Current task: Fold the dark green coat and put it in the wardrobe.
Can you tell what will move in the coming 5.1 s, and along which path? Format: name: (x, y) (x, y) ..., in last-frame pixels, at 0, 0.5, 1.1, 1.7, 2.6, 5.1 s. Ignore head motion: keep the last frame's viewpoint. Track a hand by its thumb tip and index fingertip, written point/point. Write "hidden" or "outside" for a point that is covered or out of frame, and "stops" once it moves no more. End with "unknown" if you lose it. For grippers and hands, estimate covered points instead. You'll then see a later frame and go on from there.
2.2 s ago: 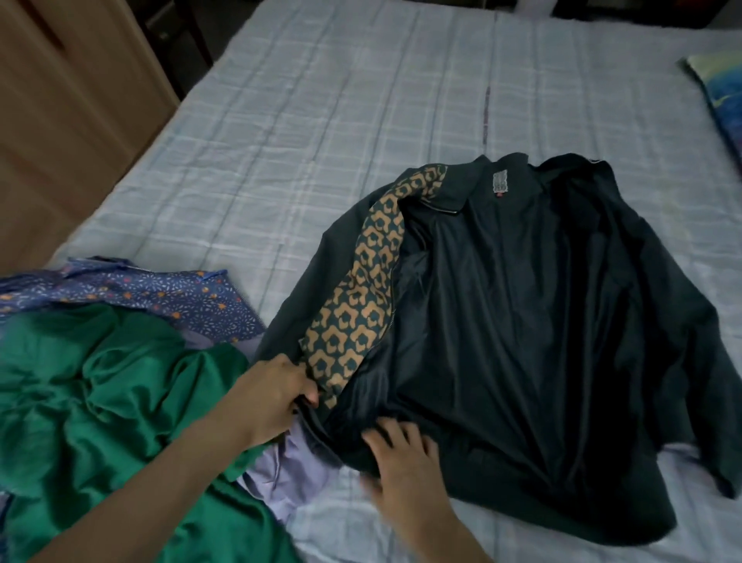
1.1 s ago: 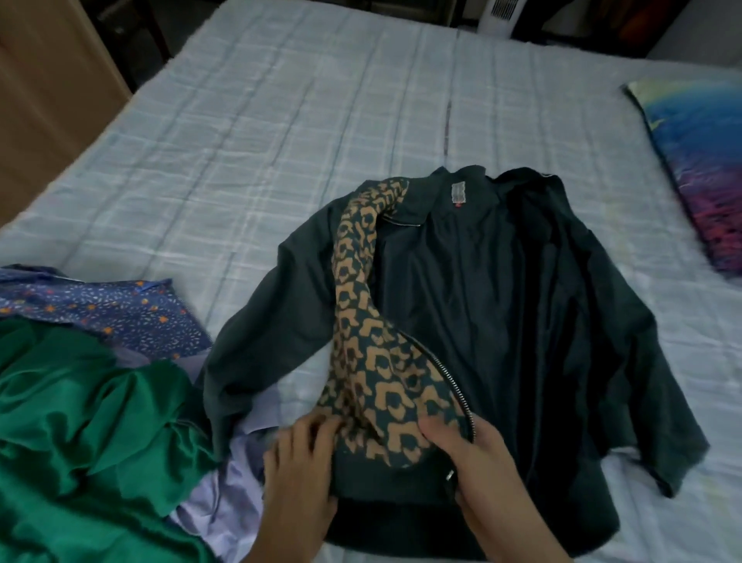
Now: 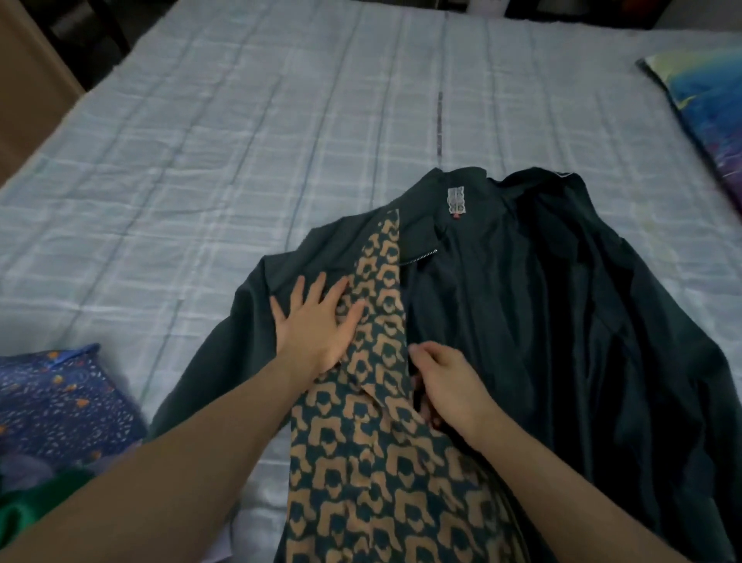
dark green patterned coat: (446, 395) (438, 375) (444, 335) (453, 317) (484, 385) (571, 449)
left hand: (363, 300)/(346, 274) (365, 298)/(353, 265) (346, 261)/(351, 239) (381, 279)/(360, 238) (230, 341)/(186, 349) outside
right hand: (415, 347)/(402, 363) (415, 279)/(407, 282) (421, 236)/(428, 236) (460, 161)/(480, 165) (458, 425)/(466, 371) outside

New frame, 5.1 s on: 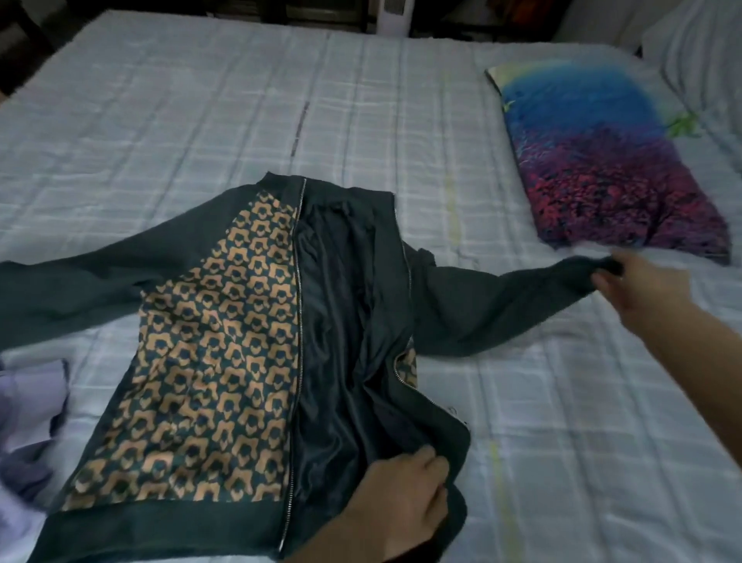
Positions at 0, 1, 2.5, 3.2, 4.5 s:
dark green patterned coat: (290, 354) (293, 366) (274, 365) (273, 345) (303, 287)
left hand: (454, 493)/(442, 481) (308, 411)/(324, 400) (162, 501)/(180, 448) (261, 352)/(268, 331) (324, 178)/(313, 182)
right hand: (602, 245)/(622, 260) (333, 525)/(331, 470) (267, 469)/(282, 425) (272, 393)/(271, 373) (356, 188)/(345, 190)

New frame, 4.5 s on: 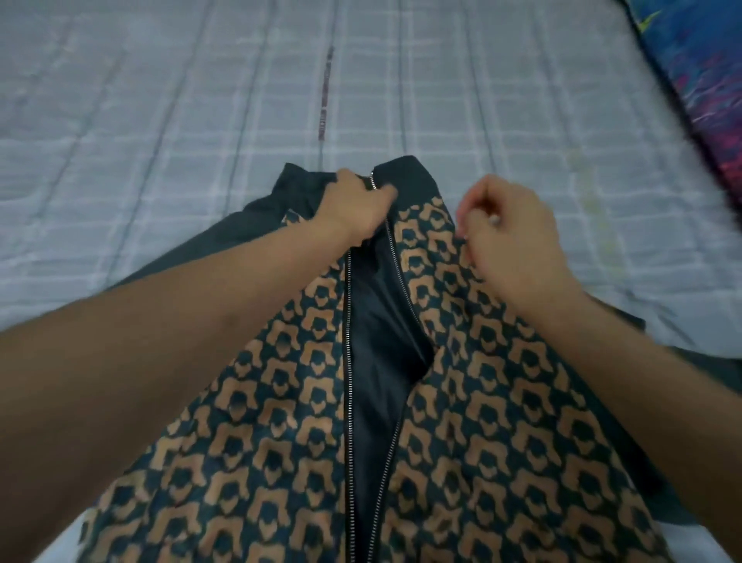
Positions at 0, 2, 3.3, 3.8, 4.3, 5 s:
dark green patterned coat: (377, 389) (379, 397) (401, 425) (388, 489) (315, 447) (252, 440)
left hand: (389, 181)/(365, 186) (640, 395)/(643, 330) (526, 346)/(490, 300) (391, 373)/(380, 320) (165, 378)/(167, 321) (80, 373)/(105, 333)
right hand: (474, 210)/(455, 217) outside outside (736, 280)/(723, 277) (259, 235)/(280, 247) (190, 327)/(200, 282)

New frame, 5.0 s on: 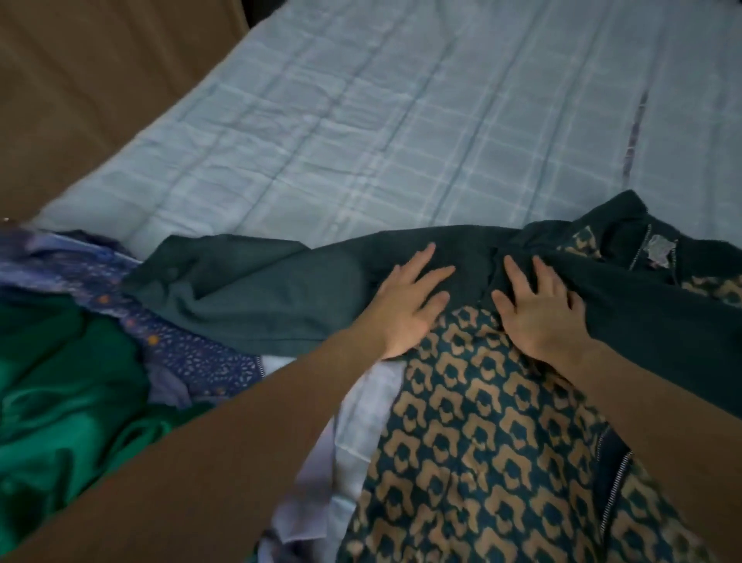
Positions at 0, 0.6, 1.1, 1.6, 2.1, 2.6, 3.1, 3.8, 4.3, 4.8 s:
dark green patterned coat: (556, 406) (526, 417) (548, 394) (533, 415) (615, 479) (620, 458) (632, 442) (583, 409) (643, 425) (617, 437)
left hand: (447, 292)/(455, 268) (168, 238)/(161, 237) (174, 223)/(166, 222) (111, 117)/(84, 116) (439, 201)/(466, 184) (505, 312)/(497, 280) (576, 308)/(582, 271) (591, 227)/(583, 195) (668, 223)/(659, 216) (574, 281)/(598, 268)
right hand: (500, 290)/(511, 257) (478, 294)/(508, 272) (478, 283)/(510, 263) (450, 296)/(474, 248) (472, 176)/(465, 178) outside outside outside outside outside/(740, 314)

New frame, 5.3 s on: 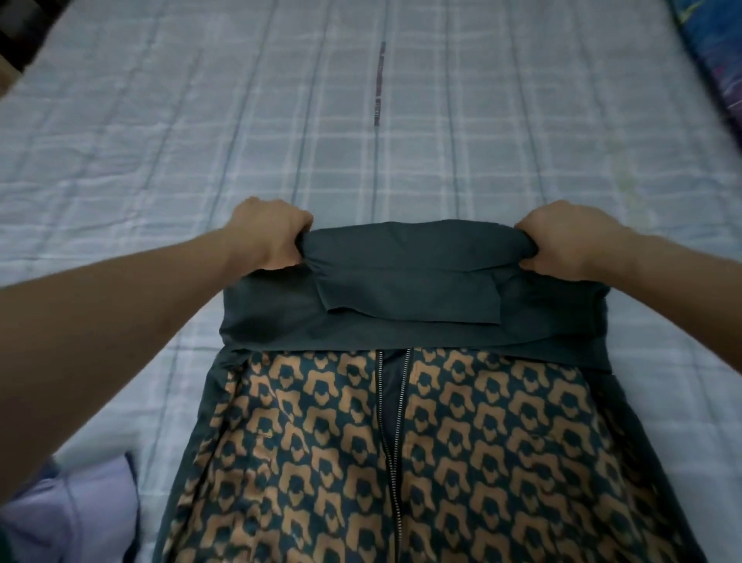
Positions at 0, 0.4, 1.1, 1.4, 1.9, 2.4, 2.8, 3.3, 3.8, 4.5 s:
dark green patterned coat: (406, 389) (422, 487) outside outside outside (417, 560) outside outside outside outside
left hand: (301, 246)/(300, 237) (253, 316)/(269, 306) outside (278, 450)/(255, 399) (261, 467)/(271, 411) (266, 436)/(274, 386) outside/(203, 560) outside outside outside
right hand: (521, 261)/(525, 249) (610, 336)/(606, 306) outside/(557, 555) (548, 469)/(553, 406) (552, 511)/(541, 438) (574, 492)/(543, 419) outside outside outside outside

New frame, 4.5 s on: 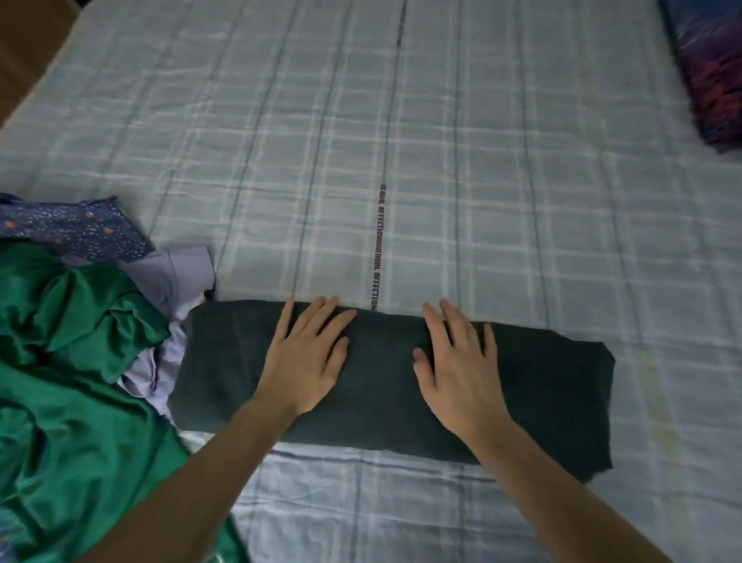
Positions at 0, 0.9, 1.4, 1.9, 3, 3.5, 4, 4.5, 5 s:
dark green patterned coat: (392, 383) (391, 387) (385, 415) outside hidden hidden hidden hidden hidden
left hand: (343, 343)/(348, 319) (393, 326)/(392, 309) (368, 412)/(379, 396) outside/(457, 417) unknown
right hand: (420, 352)/(427, 316) (520, 367)/(563, 318) (467, 417)/(482, 377) outside/(551, 320) unknown

